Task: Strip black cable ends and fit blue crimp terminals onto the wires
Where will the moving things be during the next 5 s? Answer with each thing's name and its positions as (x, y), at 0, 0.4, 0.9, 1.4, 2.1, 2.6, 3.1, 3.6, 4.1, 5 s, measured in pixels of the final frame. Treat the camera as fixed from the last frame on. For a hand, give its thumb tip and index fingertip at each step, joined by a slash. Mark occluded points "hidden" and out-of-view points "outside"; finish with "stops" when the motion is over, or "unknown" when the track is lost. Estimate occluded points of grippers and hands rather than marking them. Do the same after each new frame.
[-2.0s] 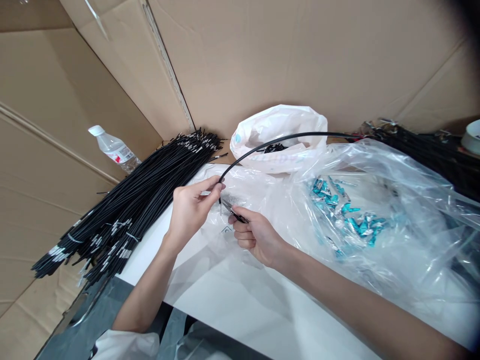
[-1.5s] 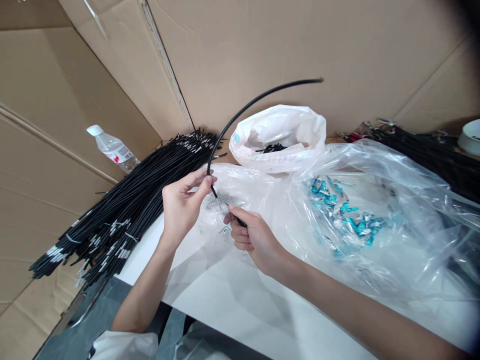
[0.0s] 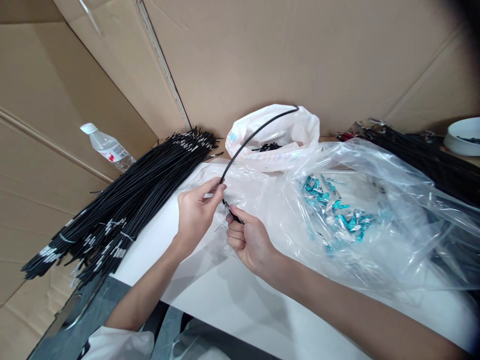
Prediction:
single black cable: (251, 136) (251, 138) (254, 136) (253, 133) (230, 135) (229, 142) (228, 131) (213, 135) (212, 140) (204, 152)
small black thread snips: (232, 212) (231, 213) (231, 212) (233, 214) (233, 215) (231, 220) (230, 215) (233, 214) (240, 203) (238, 201)
left hand: (224, 188)/(225, 182) (222, 187)/(224, 184) (222, 186)/(223, 184) (221, 184)/(222, 180) (216, 181)/(215, 175) (220, 184)/(219, 178) (226, 188)/(224, 182) (225, 186)/(222, 181) (221, 183)/(216, 176) (138, 224)/(134, 221)
right hand: (231, 206)/(236, 219) (228, 206)/(235, 219) (229, 206)/(233, 220) (231, 206)/(234, 220) (232, 209)/(233, 227) (228, 208)/(228, 230) (229, 207)/(232, 227) (234, 208)/(234, 223) (226, 205)/(232, 216) (217, 206)/(225, 204)

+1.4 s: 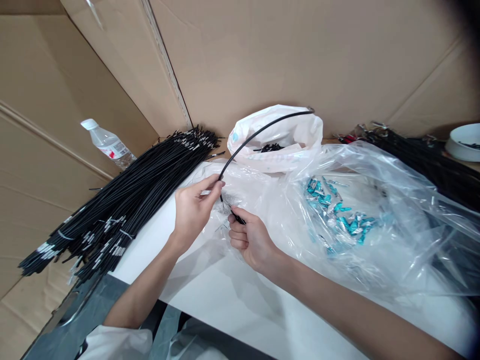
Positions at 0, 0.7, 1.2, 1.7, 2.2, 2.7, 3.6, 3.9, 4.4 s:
single black cable: (257, 133) (234, 134) (233, 142) (232, 130) (216, 134) (215, 139) (208, 151) (208, 149) (202, 139)
small black thread snips: (234, 214) (234, 216) (233, 220) (231, 215) (234, 214) (242, 204) (241, 201) (243, 192) (245, 178)
left hand: (223, 184)/(224, 180) (218, 180)/(217, 175) (223, 184)/(221, 178) (228, 188)/(226, 182) (227, 186)/(224, 181) (224, 183)/(218, 175) (138, 222)/(133, 219) (141, 232)/(130, 232) (119, 223)/(113, 236)
right hand: (232, 206)/(236, 220) (233, 209)/(234, 227) (229, 208)/(230, 230) (230, 207)/(233, 227) (235, 208)/(236, 223) (228, 205)/(234, 216) (219, 206)/(227, 204) (219, 198)/(226, 196) (219, 188)/(230, 182)

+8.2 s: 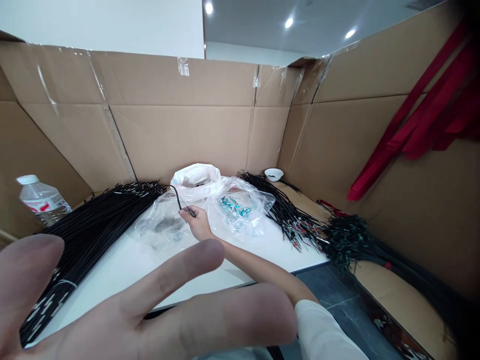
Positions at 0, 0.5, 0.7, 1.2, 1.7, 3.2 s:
single black cable: (175, 190) (174, 203) (164, 184) (157, 185) (146, 173) (121, 135)
small black thread snips: (190, 210) (187, 210) (189, 209) (191, 205) (191, 211) (212, 210)
right hand: (179, 212)/(181, 215) (174, 209)/(178, 215) (175, 210)/(178, 214) (180, 212)/(180, 213) (179, 219)/(179, 218) (195, 215)/(203, 219)

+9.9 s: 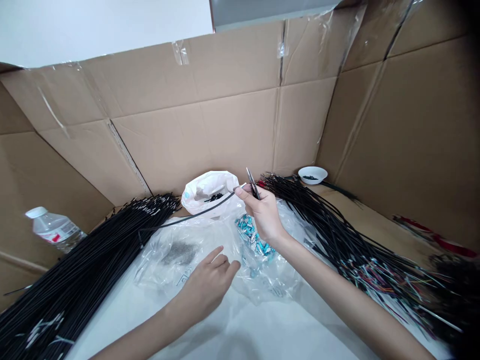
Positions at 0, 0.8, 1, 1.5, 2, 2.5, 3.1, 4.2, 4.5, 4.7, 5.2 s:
single black cable: (191, 216) (175, 229) (176, 225) (177, 222) (194, 214) (194, 215) (189, 213) (182, 212) (179, 211) (181, 212) (183, 212)
small black thread snips: (253, 185) (250, 199) (249, 200) (251, 193) (245, 196) (248, 195) (243, 197) (235, 204) (229, 217) stops
left hand: (226, 272)/(237, 272) (199, 215)/(201, 225) (195, 213)/(199, 223) (199, 217)/(201, 216) (193, 207)/(197, 216) (195, 208)/(198, 219) (199, 213)/(199, 214) (194, 207)/(190, 212) (188, 208)/(183, 211) (191, 208)/(186, 211) (191, 210)/(188, 211)
right hand: (235, 189)/(242, 196) (230, 201)/(237, 209) (230, 203)/(239, 213) (233, 202)/(242, 210) (228, 209)/(239, 211) (227, 204)/(229, 203) (227, 205)/(235, 215) (233, 210)/(233, 221) (231, 217)/(229, 228) stops

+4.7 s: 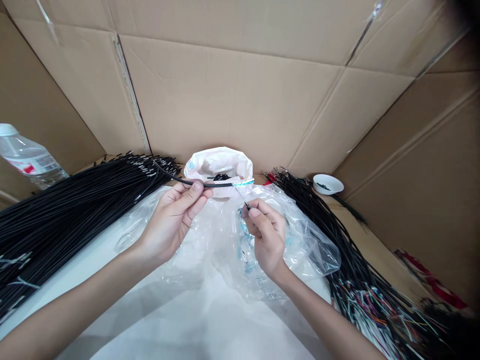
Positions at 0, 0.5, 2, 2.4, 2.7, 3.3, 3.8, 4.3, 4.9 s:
single black cable: (191, 183) (193, 184) (192, 182) (192, 184) (192, 183) (201, 193) (200, 196) (204, 206) (204, 210)
small black thread snips: (246, 205) (247, 204) (242, 204) (243, 205) (247, 206) (272, 198) (272, 200) (278, 216) (254, 199)
left hand: (205, 182)/(198, 185) (202, 185)/(200, 185) (196, 188)/(195, 184) (200, 186)/(197, 182) (198, 184)/(195, 175) (206, 196)/(205, 193) (207, 198)/(209, 196) (224, 214)/(224, 218) (228, 215)/(224, 220)
right hand: (249, 207)/(245, 218) (249, 207)/(248, 220) (247, 206)/(239, 219) (246, 208)/(242, 223) (250, 210)/(244, 224) (248, 200)/(249, 194) (244, 202)/(244, 200) (259, 229)/(257, 231) (251, 218)/(256, 223)

